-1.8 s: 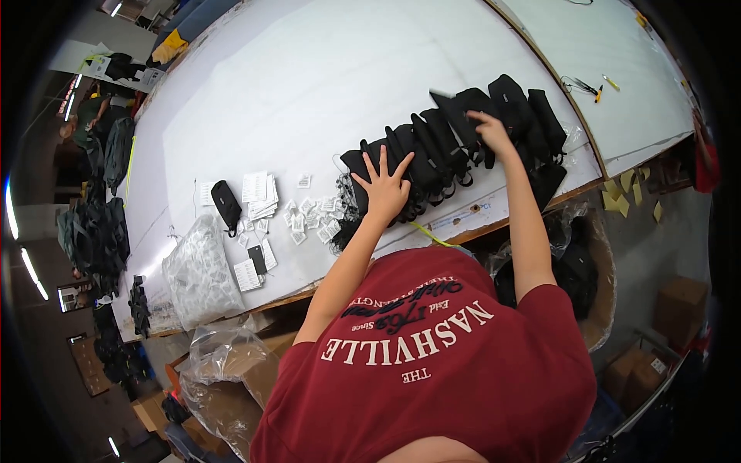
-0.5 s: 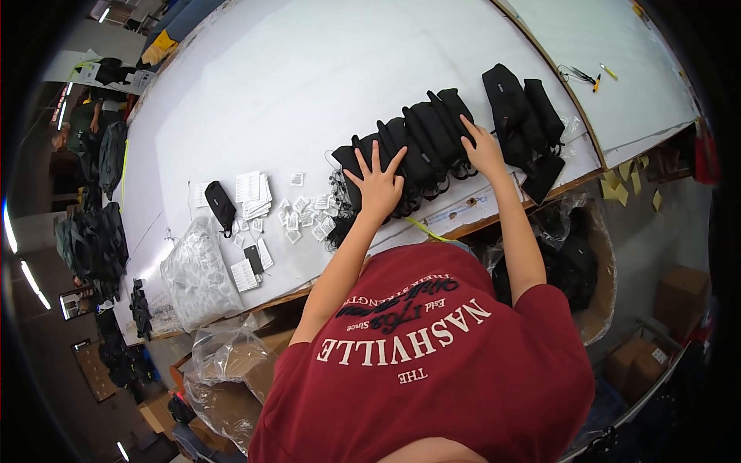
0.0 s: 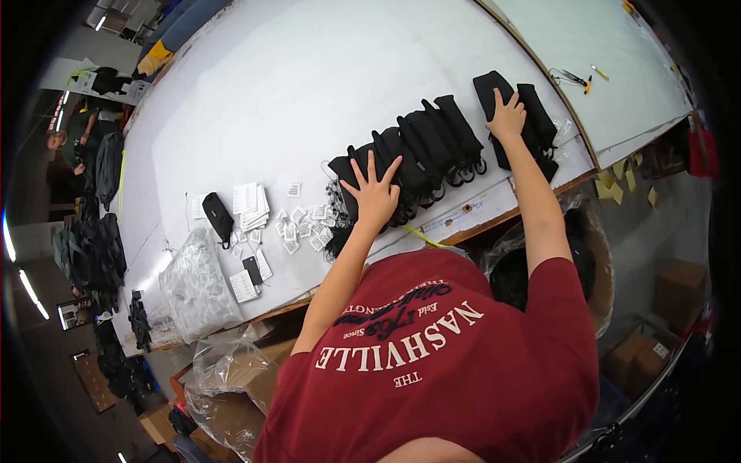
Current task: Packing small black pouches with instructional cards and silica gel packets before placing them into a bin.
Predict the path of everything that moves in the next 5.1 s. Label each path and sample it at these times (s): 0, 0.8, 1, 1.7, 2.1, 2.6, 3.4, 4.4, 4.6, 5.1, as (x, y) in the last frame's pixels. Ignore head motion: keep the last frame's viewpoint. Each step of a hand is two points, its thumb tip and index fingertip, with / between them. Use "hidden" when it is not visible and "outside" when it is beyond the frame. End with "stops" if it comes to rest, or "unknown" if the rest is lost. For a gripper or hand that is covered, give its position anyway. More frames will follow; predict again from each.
row of black pouches: (408, 156) (418, 154) (418, 148) (184, 230) (216, 424) (277, 385) (288, 396) (306, 407) (327, 392) (314, 391)
black pouch: (496, 102) (470, 122) (474, 127) hidden hidden hidden hidden hidden hidden hidden
left hand: (393, 186)/(400, 159) (384, 172)/(361, 173) (390, 157)/(373, 155) (186, 314)/(172, 308) (240, 439)/(234, 443) (303, 390)/(309, 388) (305, 402)/(311, 408) (309, 383)/(306, 381) (329, 360)/(317, 354) (328, 379)/(316, 381)
right hand: (493, 124)/(497, 89) (455, 146)/(463, 143) (461, 148)/(463, 146) (251, 190)/(259, 155) (218, 396)/(204, 376) (276, 369)/(264, 347) (287, 381)/(280, 362) (292, 387)/(293, 385) (285, 387)/(286, 384) (320, 370)/(323, 368)

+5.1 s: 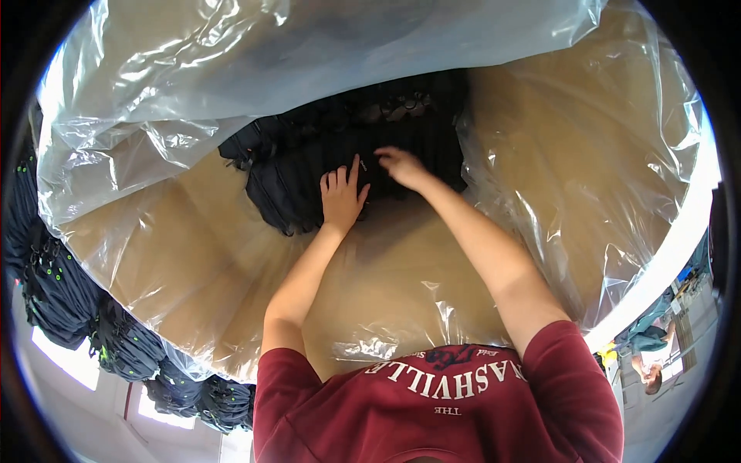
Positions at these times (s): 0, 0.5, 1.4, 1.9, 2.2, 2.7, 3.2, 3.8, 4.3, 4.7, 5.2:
row of black pouches: (353, 171) (354, 171) (393, 197) (393, 197) (393, 197) hidden hidden hidden hidden hidden hidden
black zip pouch with logo: (647, 252) (647, 252) (647, 252) (647, 252) (647, 252) (647, 252) (647, 252) (648, 229) (670, 268) (593, 382) (525, 365)
round wooden stool: hidden hidden hidden hidden hidden (439, 296) (426, 294) (446, 358) (446, 358) hidden hidden
left hand: (371, 184)/(363, 155) (366, 183)/(355, 154) (366, 180)/(364, 150) (375, 180)/(372, 147) (425, 228)/(407, 225) (568, 374)/(564, 376) (590, 323)/(592, 323) (629, 218)/(646, 207) (671, 255)/(671, 253) (605, 368)/(608, 365) (504, 371)/(506, 367)
right hand: (382, 156)/(377, 149) (375, 173)/(370, 166) (301, 225)/(293, 202) (352, 398)/(343, 382) (552, 392)/(543, 396) (429, 318)/(421, 312) (395, 278)/(375, 261) (334, 272)/(319, 258) (417, 341)/(420, 339) (558, 390)/(564, 390) (515, 354)/(524, 357)

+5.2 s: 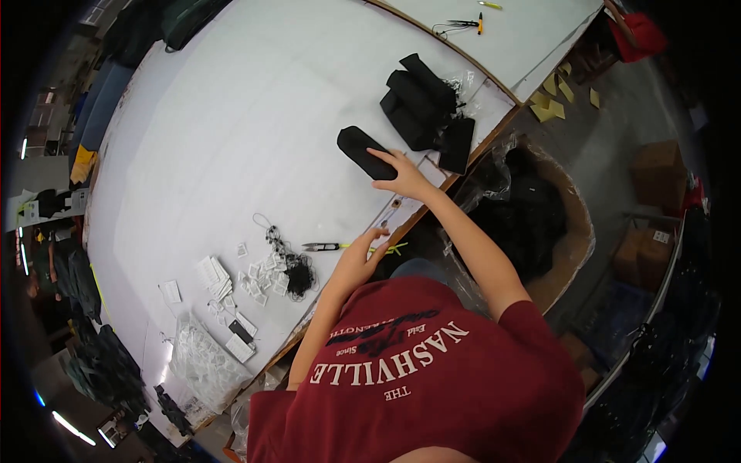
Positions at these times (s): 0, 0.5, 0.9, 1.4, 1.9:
black zip pouch with logo: (366, 154) (385, 129) (396, 132) (396, 132) hidden
left hand: (382, 245)/(380, 235) (372, 268)/(370, 262) (436, 246)/(440, 252) (512, 195)/(513, 166) (495, 191)/(480, 173)
right hand: (376, 184)/(369, 149) (386, 161)/(387, 132) (479, 260)/(484, 254) (535, 238)/(542, 245) (518, 222)/(515, 228)

